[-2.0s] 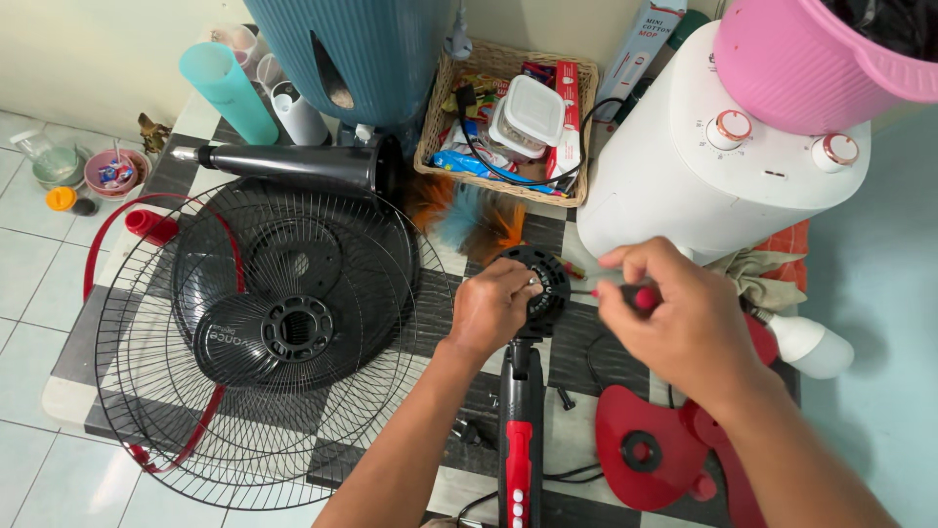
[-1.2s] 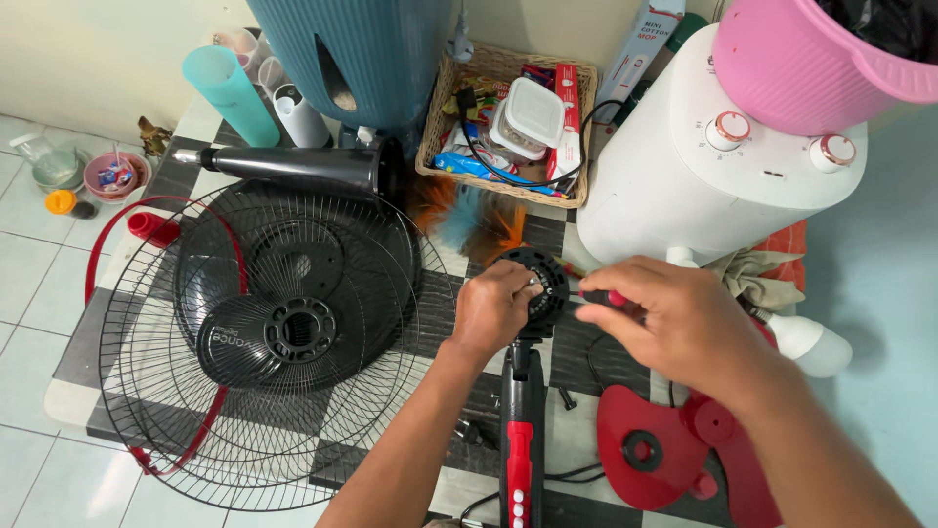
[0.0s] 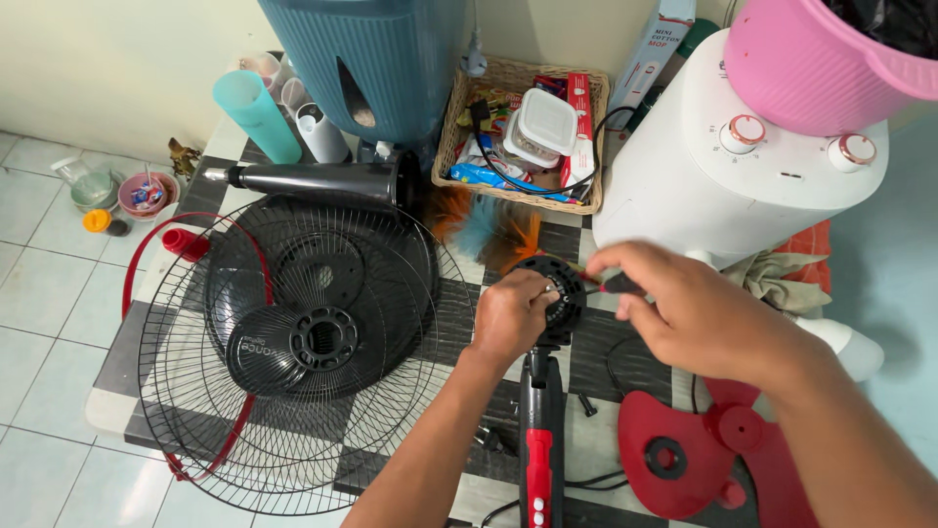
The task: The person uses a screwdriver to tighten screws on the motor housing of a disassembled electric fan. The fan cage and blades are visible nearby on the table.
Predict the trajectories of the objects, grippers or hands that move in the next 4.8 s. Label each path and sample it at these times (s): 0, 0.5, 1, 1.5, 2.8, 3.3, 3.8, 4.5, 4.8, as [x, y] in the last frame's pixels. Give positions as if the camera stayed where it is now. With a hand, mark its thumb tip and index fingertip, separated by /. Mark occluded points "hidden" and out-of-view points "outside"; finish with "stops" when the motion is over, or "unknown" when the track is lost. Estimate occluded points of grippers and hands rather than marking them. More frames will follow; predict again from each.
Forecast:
red and black screwdriver: [616, 285] [618, 297] [619, 298] [615, 283] [584, 278] [595, 271] [607, 270] [601, 259] [602, 261]
right hand: [617, 294]/[599, 261] [614, 308]/[617, 288] [616, 312]/[620, 289] [611, 305]/[609, 264] [596, 288]/[575, 262] [597, 286]/[581, 252] [603, 288]/[581, 263] [585, 277]/[594, 257] [600, 275]/[579, 242]

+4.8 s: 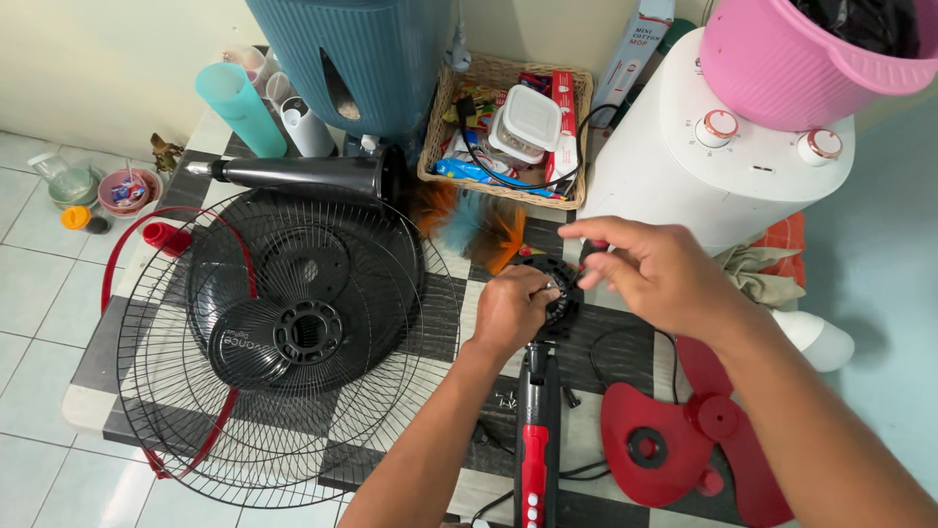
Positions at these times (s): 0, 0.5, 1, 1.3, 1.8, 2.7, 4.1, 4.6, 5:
red and black screwdriver: [591, 252] [595, 251] [593, 250] [590, 247] [610, 242] [600, 251] [590, 243] stops
right hand: [589, 266]/[569, 234] [591, 266]/[578, 233] [595, 261]/[574, 225] [589, 264]/[584, 229] [588, 251]/[591, 224] [587, 272]/[594, 249] [584, 253]/[588, 237] [599, 258]/[581, 241] [585, 251]/[581, 231]

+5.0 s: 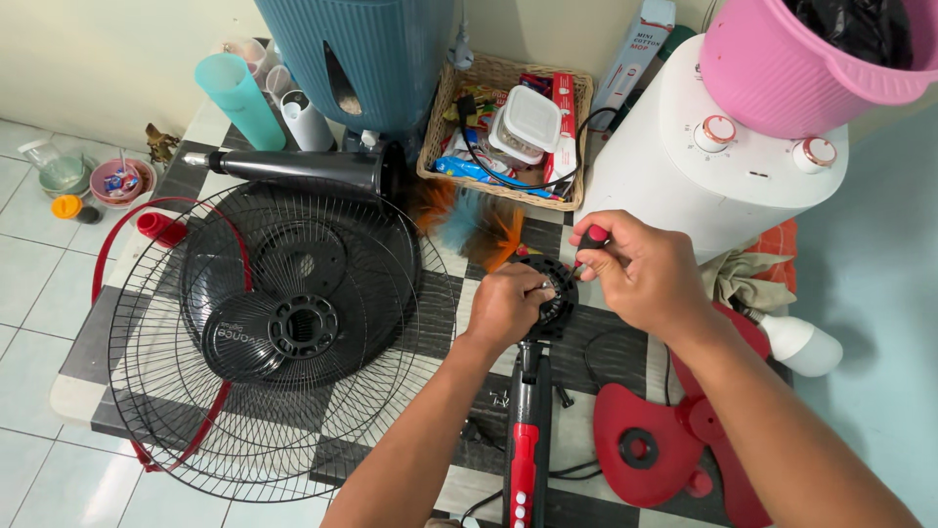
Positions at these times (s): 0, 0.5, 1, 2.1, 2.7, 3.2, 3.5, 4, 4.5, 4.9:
red and black screwdriver: [591, 243] [598, 245] [711, 203] hidden hidden hidden hidden hidden [632, 358] [607, 355]
left hand: [548, 292]/[546, 284] [548, 291]/[546, 282] [545, 291]/[543, 281] [539, 298]/[533, 263] [521, 349]/[501, 256] [520, 350]/[498, 254] [523, 351]/[500, 257] [525, 352]/[500, 252] [508, 373]/[497, 347] [542, 403]/[499, 381]
right hand: [582, 250]/[578, 230] [584, 248]/[591, 231] [680, 217]/[684, 206] [514, 361]/[553, 341] [511, 368]/[550, 346] [512, 368]/[548, 347] [511, 368]/[548, 347] [513, 371]/[548, 347] [615, 355]/[621, 347] [592, 353]/[592, 353]

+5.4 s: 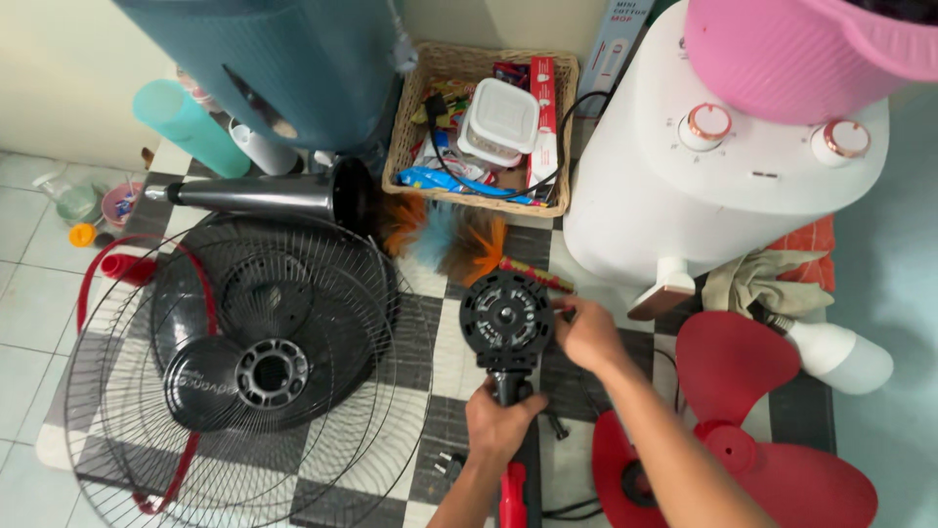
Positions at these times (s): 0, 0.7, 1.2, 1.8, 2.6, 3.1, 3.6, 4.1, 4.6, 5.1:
red and black screwdriver: hidden hidden hidden [559, 338] [542, 330] [539, 331] [549, 333] [542, 347] [532, 347] [522, 351]
black fan motor housing with red-panel neck: [507, 318] [478, 331] [492, 327] [505, 319] [510, 315] [513, 313] [505, 316] [490, 316] stops
left hand: [542, 397]/[520, 387] [520, 400]/[506, 403] [525, 400]/[511, 396] [527, 428]/[481, 385] [513, 441]/[472, 392] [515, 446]/[478, 397] [510, 450]/[472, 401] [477, 343]/[485, 337] [489, 342]/[490, 339] [484, 350]/[486, 343]
right hand: [556, 315]/[552, 304] [521, 304]/[521, 294] [538, 305]/[530, 296] [527, 335]/[533, 320] [511, 343]/[517, 332] [509, 342]/[515, 334] [524, 336]/[523, 337] [519, 348]/[517, 336] [512, 346]/[512, 334] [502, 352]/[506, 341]

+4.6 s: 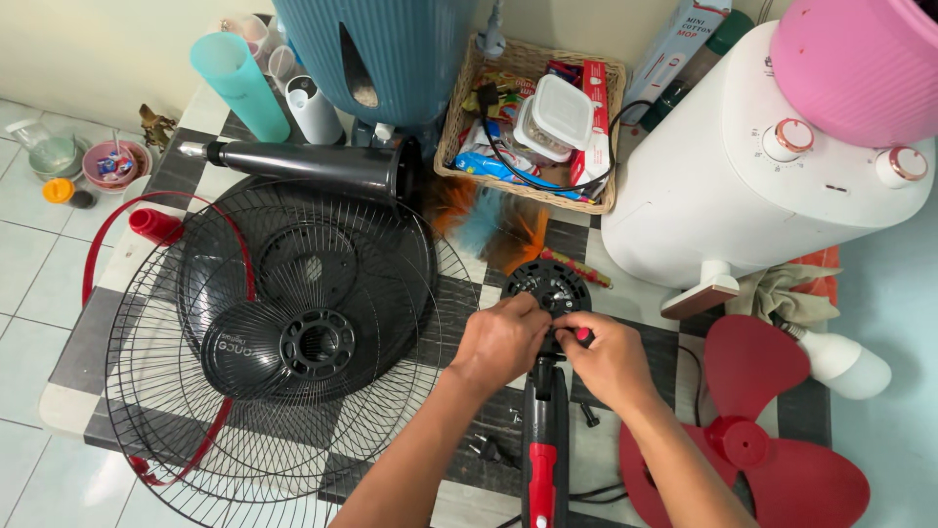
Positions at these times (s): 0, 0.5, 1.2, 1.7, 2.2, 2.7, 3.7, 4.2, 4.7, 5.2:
red and black screwdriver: [580, 336] [572, 339] [576, 325] [571, 331] [577, 328] [580, 332] [675, 297] [644, 310] [633, 307] [620, 293]
left hand: [542, 329]/[543, 325] [534, 337]/[539, 330] [545, 326]/[540, 325] [545, 317]/[539, 317] [537, 312]/[538, 310] [534, 323]/[533, 307] [540, 363]/[538, 342] [554, 393]/[494, 341] [555, 390]/[499, 340] [523, 309]/[525, 292]
right hand: [561, 334]/[560, 322] [553, 339]/[555, 329] [556, 330]/[557, 320] [554, 326]/[557, 314] [556, 324]/[559, 313] [556, 330]/[557, 319] [660, 296]/[658, 280] [628, 307]/[632, 293] [617, 307]/[618, 296] [604, 294]/[608, 269]

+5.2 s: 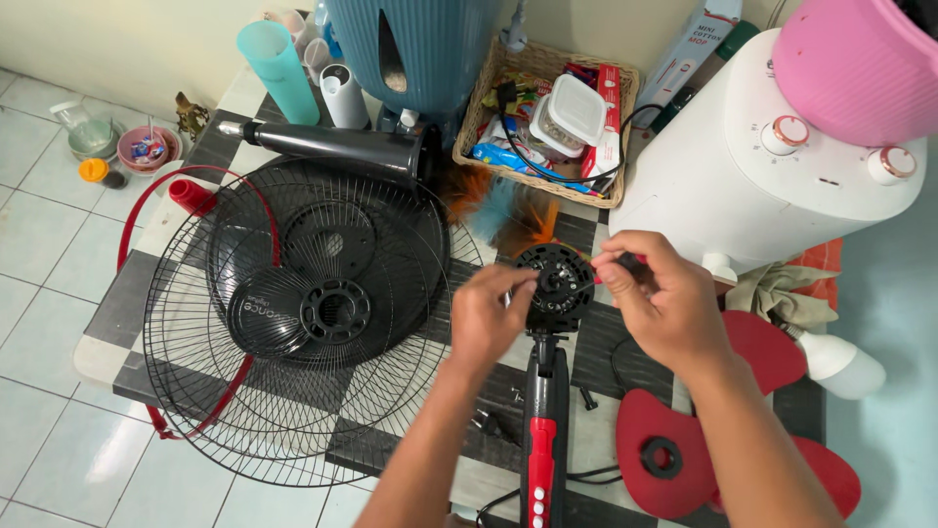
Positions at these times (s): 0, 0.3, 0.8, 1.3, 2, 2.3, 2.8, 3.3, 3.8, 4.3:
red and black screwdriver: [621, 264] [600, 254] [594, 261] [606, 251] [610, 251] [609, 253] [606, 251] [606, 249] [604, 258] [598, 252]
left hand: [531, 286]/[534, 270] [575, 290]/[580, 258] [599, 281]/[587, 252] [596, 281]/[589, 251] [595, 278]/[588, 252] [593, 288]/[585, 261] [592, 286]/[584, 264] [595, 282]/[584, 255] [586, 284]/[582, 258] [584, 286]/[576, 263]
right hand: [607, 265]/[611, 243] [600, 260]/[589, 216] [607, 257]/[594, 229] [601, 257]/[601, 229] [600, 267]/[607, 235] [587, 262]/[609, 243] [586, 266]/[607, 240] [600, 270]/[607, 231] [596, 270]/[586, 234] [584, 269]/[591, 236]

